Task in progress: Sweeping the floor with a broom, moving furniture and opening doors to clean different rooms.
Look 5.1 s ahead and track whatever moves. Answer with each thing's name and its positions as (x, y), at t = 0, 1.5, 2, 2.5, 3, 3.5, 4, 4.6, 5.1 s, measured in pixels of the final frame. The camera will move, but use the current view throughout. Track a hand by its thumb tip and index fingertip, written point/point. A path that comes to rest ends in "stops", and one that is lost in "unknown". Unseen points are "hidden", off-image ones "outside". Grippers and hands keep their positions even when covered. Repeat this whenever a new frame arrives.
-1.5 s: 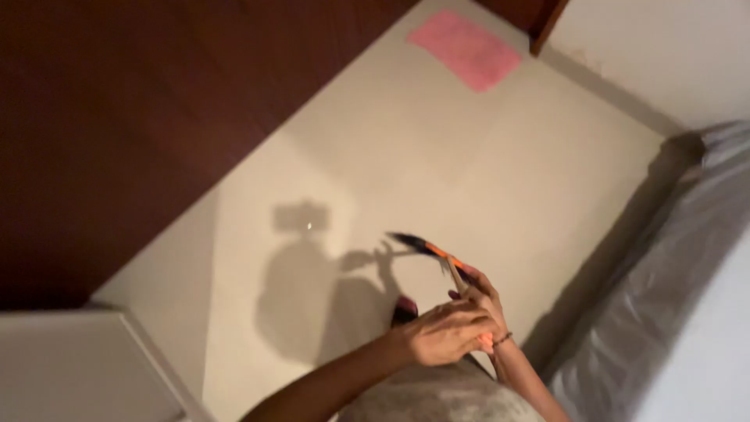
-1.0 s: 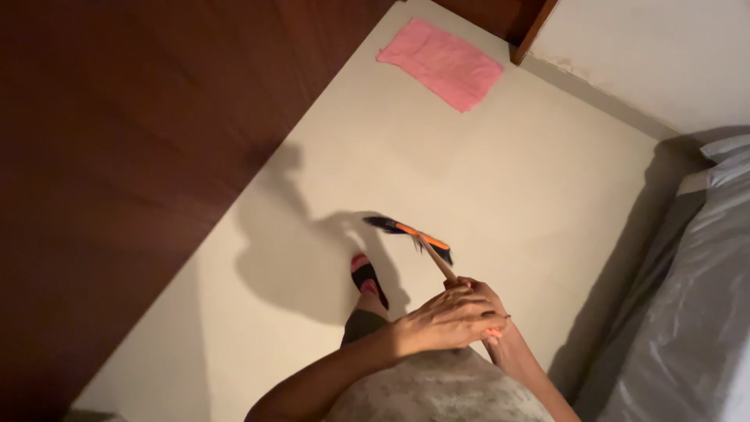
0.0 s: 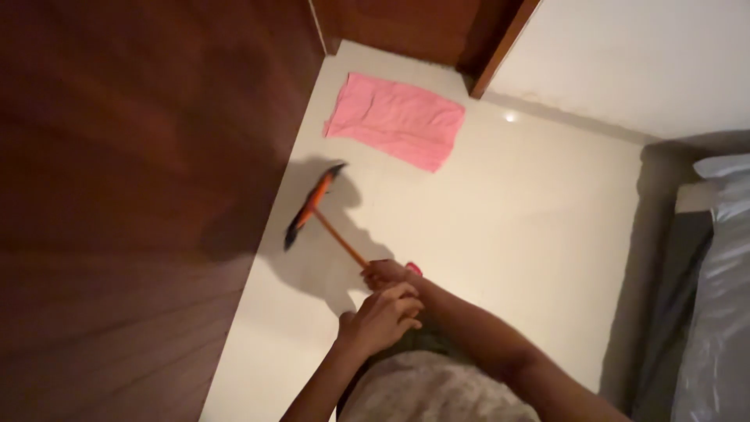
orange broom with black bristles: (335, 236) (524, 258) (514, 94) (558, 170) (553, 178) (557, 176) (564, 246) (608, 128) (627, 180)
left hand: (418, 321)/(421, 310) (490, 175)/(496, 176) (541, 139)/(553, 139) (557, 138)/(566, 139) (573, 139)/(583, 141) (582, 166)/(595, 169) (581, 197)/(592, 204) (640, 152)/(640, 156) (663, 136)/(663, 142)
right hand: (362, 270)/(366, 273) (511, 280)/(508, 283) (514, 130)/(518, 141) (548, 210)/(547, 207) (547, 213)/(542, 222) (534, 211)/(530, 206) (545, 278)/(542, 285) (574, 168)/(574, 164) (601, 198)/(599, 195)

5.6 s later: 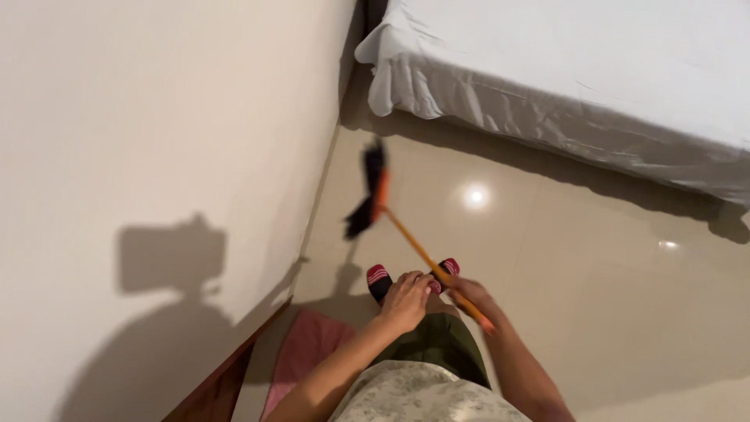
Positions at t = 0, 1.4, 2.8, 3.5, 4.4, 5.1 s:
orange broom with black bristles: (414, 243) (572, 272) (506, 202) (621, 262) outside (631, 278)
left hand: (427, 288)/(431, 277) (517, 279)/(523, 262) (553, 245)/(566, 236) (651, 262)/(661, 257) (687, 268)/(709, 269) (663, 251)/(676, 265)
right hand: (452, 278)/(446, 283) (574, 321)/(561, 325) (559, 264)/(550, 255) (625, 325)/(614, 310) (738, 297)/(729, 297) (614, 268)/(613, 265)

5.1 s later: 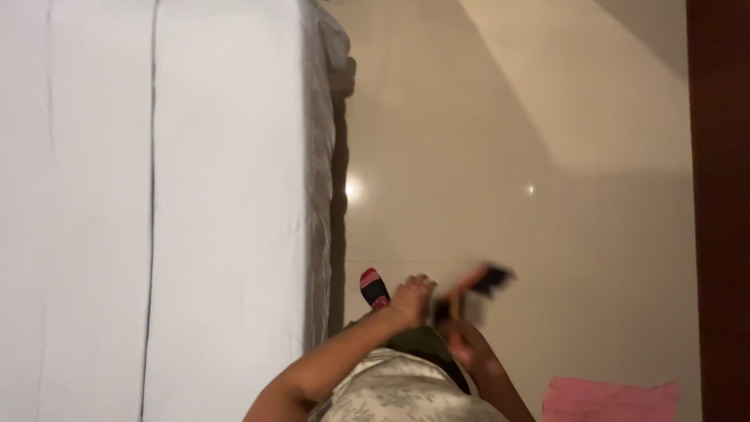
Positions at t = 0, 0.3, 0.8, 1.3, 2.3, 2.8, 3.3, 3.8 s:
orange broom with black bristles: (456, 308) (431, 226) (510, 364) (452, 234) (520, 260) (647, 332) (536, 220) (672, 236)
left hand: (429, 308)/(435, 282) (417, 271)/(420, 254) (463, 339)/(477, 326) (466, 297)/(462, 285) (572, 313)/(563, 300) (626, 333)/(615, 322) (598, 236)/(587, 230) (641, 236)/(628, 232)
right hand: (455, 339)/(450, 330) (436, 258)/(431, 258) (502, 398)/(499, 406) (455, 279)/(447, 277) (525, 289)/(513, 289) (661, 402)/(641, 389) (526, 251)/(520, 249) (714, 300)/(687, 285)

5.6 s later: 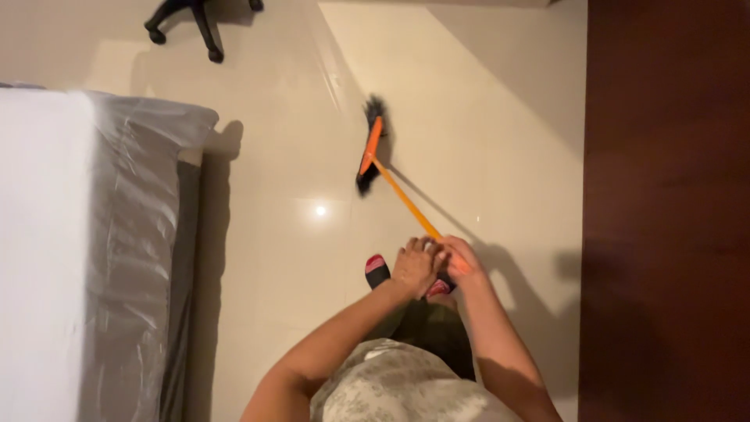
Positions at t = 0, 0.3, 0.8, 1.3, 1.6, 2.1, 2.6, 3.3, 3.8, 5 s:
orange broom with black bristles: (405, 199) (513, 242) (464, 220) (557, 220) (550, 237) (485, 157) (556, 182) (540, 79) (514, 89) (443, 21)
left hand: (442, 255)/(436, 245) (477, 250)/(472, 243) (490, 234)/(481, 228) (540, 228)/(529, 221) (528, 228)/(517, 223) (533, 201)/(520, 193) (543, 174)/(534, 172) (551, 93)/(539, 95) (541, 72)/(527, 75) (526, 4)/(506, 4)
right hand: (444, 238)/(437, 242) (548, 304)/(530, 295) (470, 245)/(461, 248) (602, 275)/(581, 273) (541, 263)/(551, 267) (541, 199)/(532, 204) (561, 204)/(552, 206) (583, 124)/(570, 124) (518, 106)/(515, 115) (493, 37)/(487, 44)

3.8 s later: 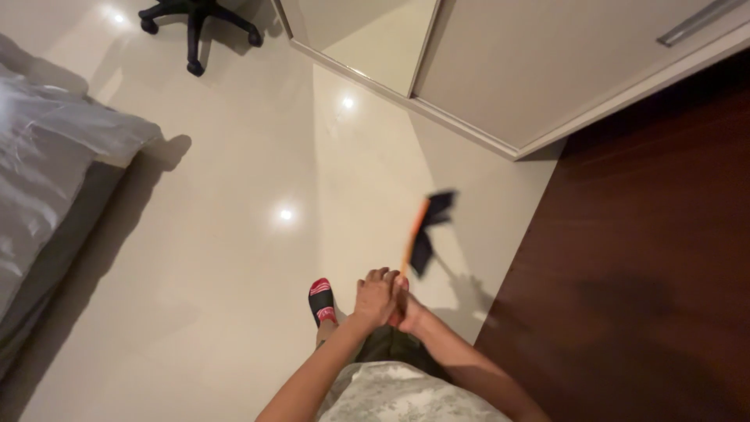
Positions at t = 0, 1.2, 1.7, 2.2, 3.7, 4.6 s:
orange broom with black bristles: (405, 264) (367, 173) (467, 215) (290, 132) (343, 89) (259, 65)
left hand: (402, 284)/(398, 274) (412, 219)/(401, 206) (397, 185)/(393, 176) (324, 156)/(316, 147) (269, 78)/(268, 78) (203, 73)/(206, 76)
right hand: (401, 282)/(394, 289) (405, 209)/(398, 212) (464, 240)/(471, 244) (319, 156)/(318, 155) (377, 106)/(376, 108) (293, 74)/(288, 81)

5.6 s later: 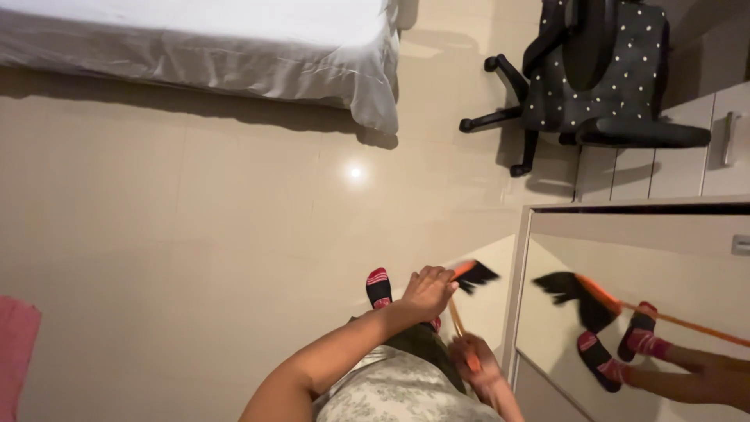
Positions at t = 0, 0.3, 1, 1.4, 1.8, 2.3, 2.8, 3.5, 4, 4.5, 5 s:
orange broom with black bristles: (456, 316) (445, 211) (388, 328) (490, 204) (487, 184) (337, 271) (436, 172) (318, 231) (456, 146) (411, 163) (491, 94)
left hand: (456, 287)/(454, 274) (448, 271)/(444, 256) (461, 254)/(458, 250) (481, 255)/(477, 252) (478, 243)/(474, 240) (403, 225)/(399, 220) (383, 219)/(381, 215) (385, 211)/(380, 203) (411, 179)/(405, 169) (453, 145)/(448, 137) (452, 143)/(447, 139)
right hand: (459, 334)/(460, 337) (461, 238)/(461, 240) (476, 312)/(464, 319) (552, 189)/(541, 197) (516, 225)/(511, 228) (403, 267)/(403, 269) (498, 175)/(482, 179) (373, 232)/(367, 241) (516, 153)/(498, 157) (504, 222)/(490, 223) (523, 110)/(529, 111)

